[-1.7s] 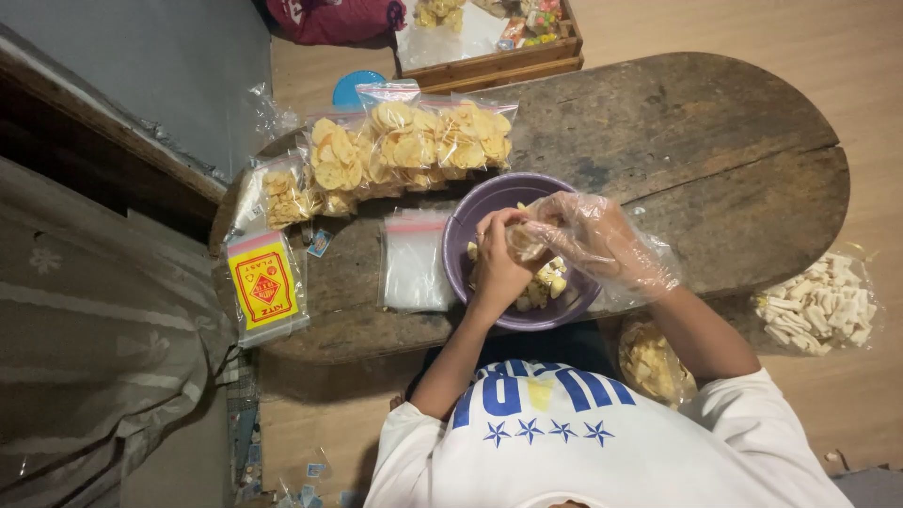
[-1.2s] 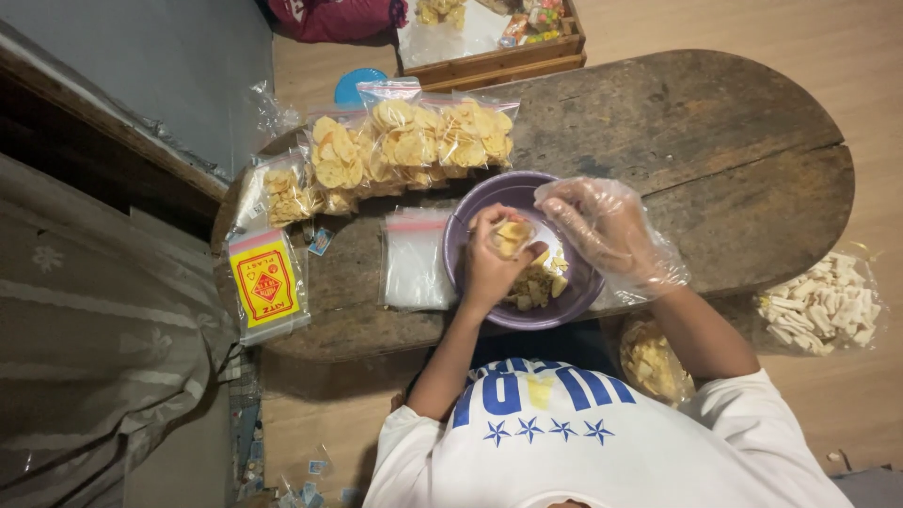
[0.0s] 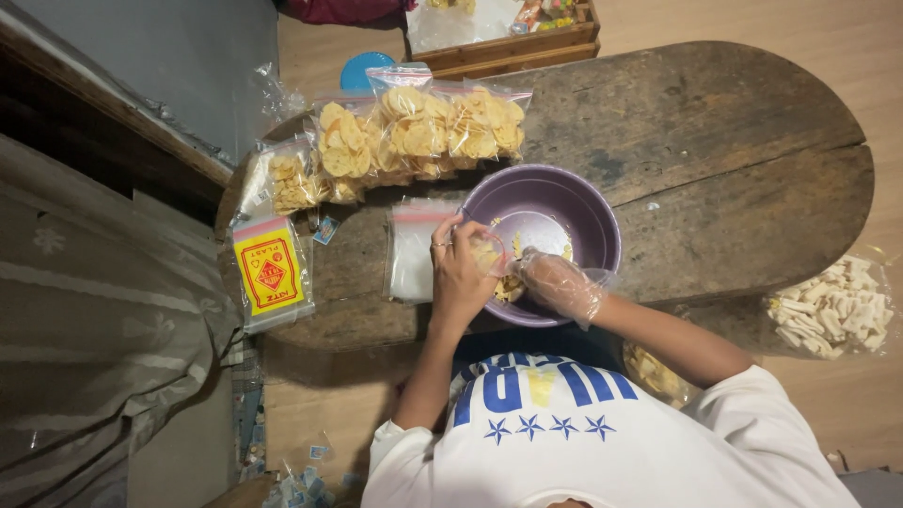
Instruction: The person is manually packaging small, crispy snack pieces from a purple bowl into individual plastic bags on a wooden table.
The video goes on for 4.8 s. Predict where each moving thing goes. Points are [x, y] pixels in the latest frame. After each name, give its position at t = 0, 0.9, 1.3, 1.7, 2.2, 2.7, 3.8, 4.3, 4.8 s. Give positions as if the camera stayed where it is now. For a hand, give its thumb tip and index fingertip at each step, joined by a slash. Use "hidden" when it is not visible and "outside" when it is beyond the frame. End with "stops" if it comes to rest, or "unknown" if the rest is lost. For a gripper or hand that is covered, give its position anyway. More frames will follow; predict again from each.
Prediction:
small clear zip bag of chips: [485, 255] [522, 244] [536, 246] [532, 244] [478, 242] [458, 253] [442, 255] [475, 254] [534, 246]
loose yellow snack pieces: [514, 282] [556, 241] [553, 242] [537, 289] [537, 289] [499, 277] [528, 273] [564, 242] [569, 239]
left hand: [509, 262]/[482, 236] [523, 266]/[518, 227] [548, 258]/[534, 222] [570, 257]/[531, 220] [510, 230]/[475, 213] [480, 245]/[453, 231] [502, 253]/[492, 223] [530, 260]/[528, 228] [556, 256]/[541, 226]
right hand: [527, 280]/[530, 269] [550, 245]/[542, 238] [556, 236]/[548, 213] [568, 220]/[556, 210] [524, 257]/[510, 234] [494, 289]/[491, 268] [543, 288]/[522, 252] [556, 258]/[544, 232] [563, 251]/[554, 223]

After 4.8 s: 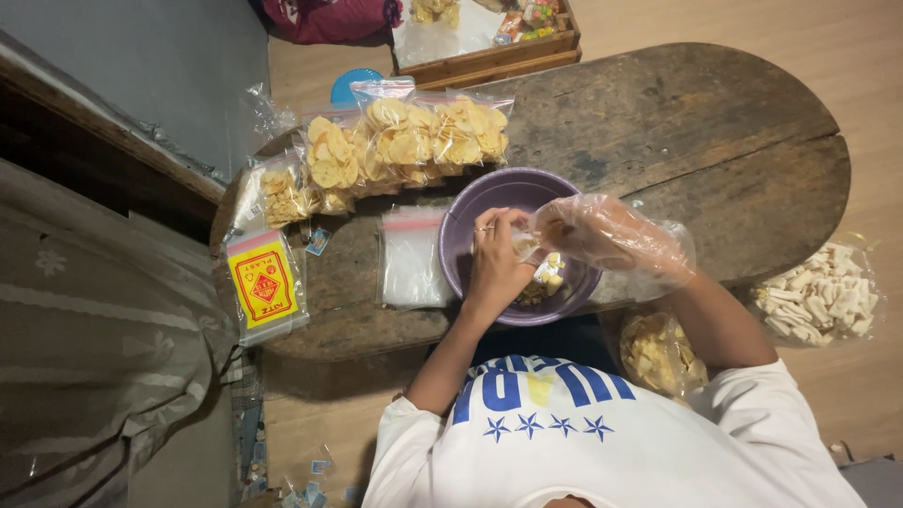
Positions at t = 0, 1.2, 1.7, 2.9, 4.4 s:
small clear zip bag of chips: [522, 244] [408, 251] [433, 254] [451, 254] [519, 243]
loose yellow snack pieces: [549, 230] [505, 271] [498, 269] [501, 282] [537, 242]
left hand: [544, 253]/[527, 224] [435, 237]/[392, 222] [465, 247]/[428, 233] [480, 251]/[451, 230] [524, 262]/[529, 210]
right hand: [549, 247]/[539, 220] [539, 272]/[531, 260] [510, 230]/[505, 219] [497, 291]/[501, 290] [551, 242]/[533, 230]

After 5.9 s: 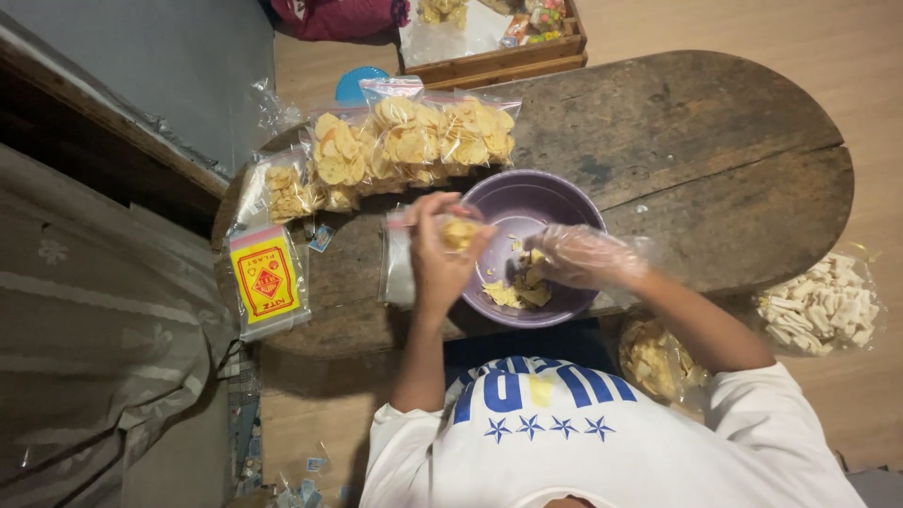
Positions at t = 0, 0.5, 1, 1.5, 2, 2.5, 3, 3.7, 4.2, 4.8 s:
small clear zip bag of chips: [454, 234] [461, 248] [438, 254] [444, 254] [441, 257] [442, 257] [444, 255] [453, 256] [473, 254] [528, 240]
loose yellow snack pieces: [519, 288] [519, 288] [511, 292] [519, 294] [522, 295] [508, 292] [511, 291] [547, 246] [543, 218] [546, 217]
left hand: [498, 232]/[460, 200] [479, 252]/[466, 219] [480, 254]/[473, 221] [481, 253]/[472, 220] [476, 255]/[471, 221] [477, 252]/[470, 221] [475, 250]/[466, 215] [506, 249]/[504, 213] [523, 251]/[516, 211] [555, 252]/[528, 209]
right hand: [536, 266]/[528, 246] [514, 260]/[519, 251] [519, 286]/[510, 271] [506, 312]/[524, 304] [521, 290]/[517, 275] [507, 302]/[495, 287] [493, 308]/[502, 297] [553, 264]/[545, 260] [545, 243]/[532, 227] [531, 248]/[514, 228]

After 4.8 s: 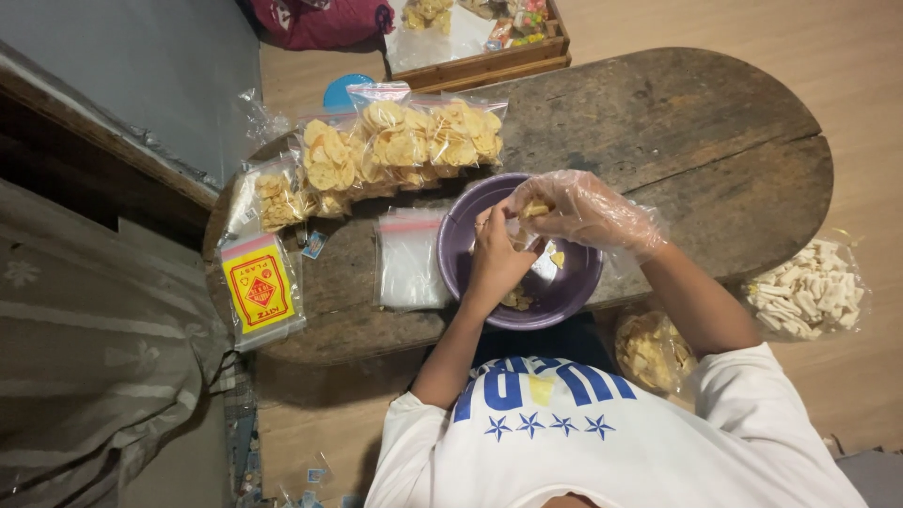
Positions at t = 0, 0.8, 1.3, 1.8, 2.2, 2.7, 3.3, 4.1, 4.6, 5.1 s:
small clear zip bag of chips: [519, 236] [519, 236] [512, 234] [415, 244] [437, 254] [431, 255] [435, 253] [469, 247] [513, 252] [513, 251]
loose yellow snack pieces: [535, 210] [522, 231] [511, 291] [511, 291] [511, 291] [523, 292] [502, 291] [532, 246] [524, 235] [519, 244]
left hand: [546, 247]/[518, 205] [548, 247]/[512, 196] [538, 244]/[505, 191] [440, 240]/[387, 204] [459, 254]/[422, 213] [457, 253]/[413, 216] [459, 248]/[414, 215] [492, 242]/[451, 201] [545, 264]/[513, 207] [542, 266]/[511, 207]
right hand: [521, 242]/[504, 223] [536, 223]/[510, 201] [531, 225]/[520, 224] [481, 263]/[480, 259] [513, 268]/[515, 270] [540, 278]/[524, 257] [502, 299]/[503, 287] [531, 269]/[533, 258] [515, 247]/[511, 235] [527, 252]/[517, 244]

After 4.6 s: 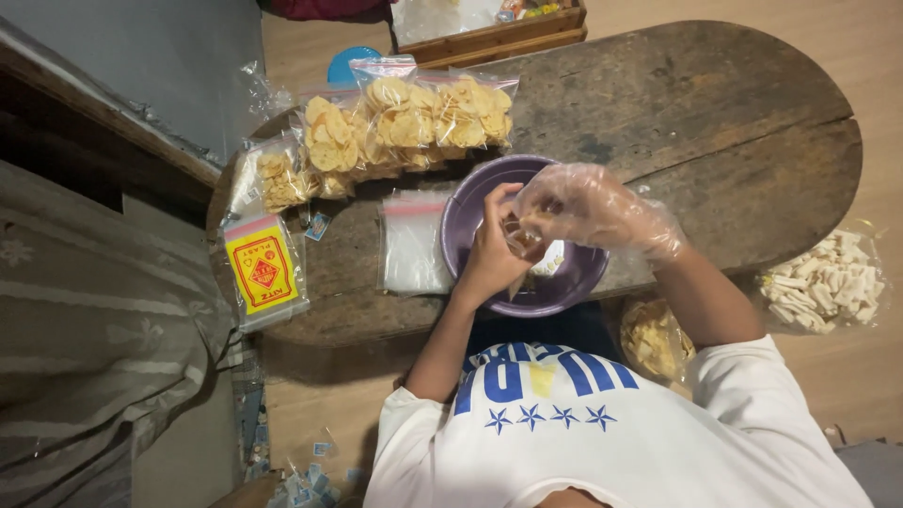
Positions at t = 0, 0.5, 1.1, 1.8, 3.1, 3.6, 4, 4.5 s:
left hand: [554, 248]/[522, 187] [550, 249]/[519, 187] [533, 256]/[501, 178] [541, 268]/[512, 218] [546, 265]/[529, 240] [533, 259]/[518, 231] [538, 262]/[524, 231] [520, 222]/[521, 228]
right hand: [523, 229]/[519, 217] [536, 235]/[526, 226] [544, 222]/[544, 216] [543, 217]/[540, 212] [529, 239]/[531, 233] [546, 232]/[529, 228] [540, 235]/[539, 229] [533, 224]/[532, 219]

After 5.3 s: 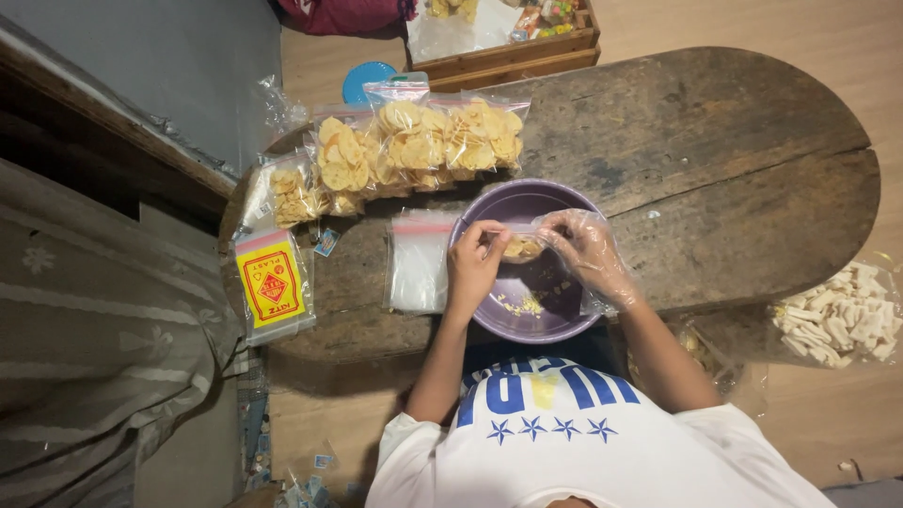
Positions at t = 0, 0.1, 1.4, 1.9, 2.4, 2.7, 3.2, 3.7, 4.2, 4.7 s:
small clear zip bag of chips: [521, 246] [520, 246] [526, 254] [516, 243] [521, 249] [463, 248] [265, 190] [279, 179] [290, 202] [290, 202]
left hand: [509, 232]/[505, 228] [507, 232]/[504, 229] [526, 247]/[523, 246] [499, 230]/[496, 231] [539, 286]/[504, 220] [483, 274]/[444, 235] [274, 197]/[237, 208] [289, 201]/[267, 205] [542, 287]/[543, 283] [721, 375]/[719, 363]
right hand: [540, 231]/[542, 228] [538, 233]/[543, 230] [534, 251]/[534, 244] [549, 231]/[556, 228] [570, 211]/[577, 211] [547, 213]/[551, 210] [532, 232]/[537, 230] [528, 255]/[530, 250] [564, 284]/[556, 275] [755, 305]/[751, 294]

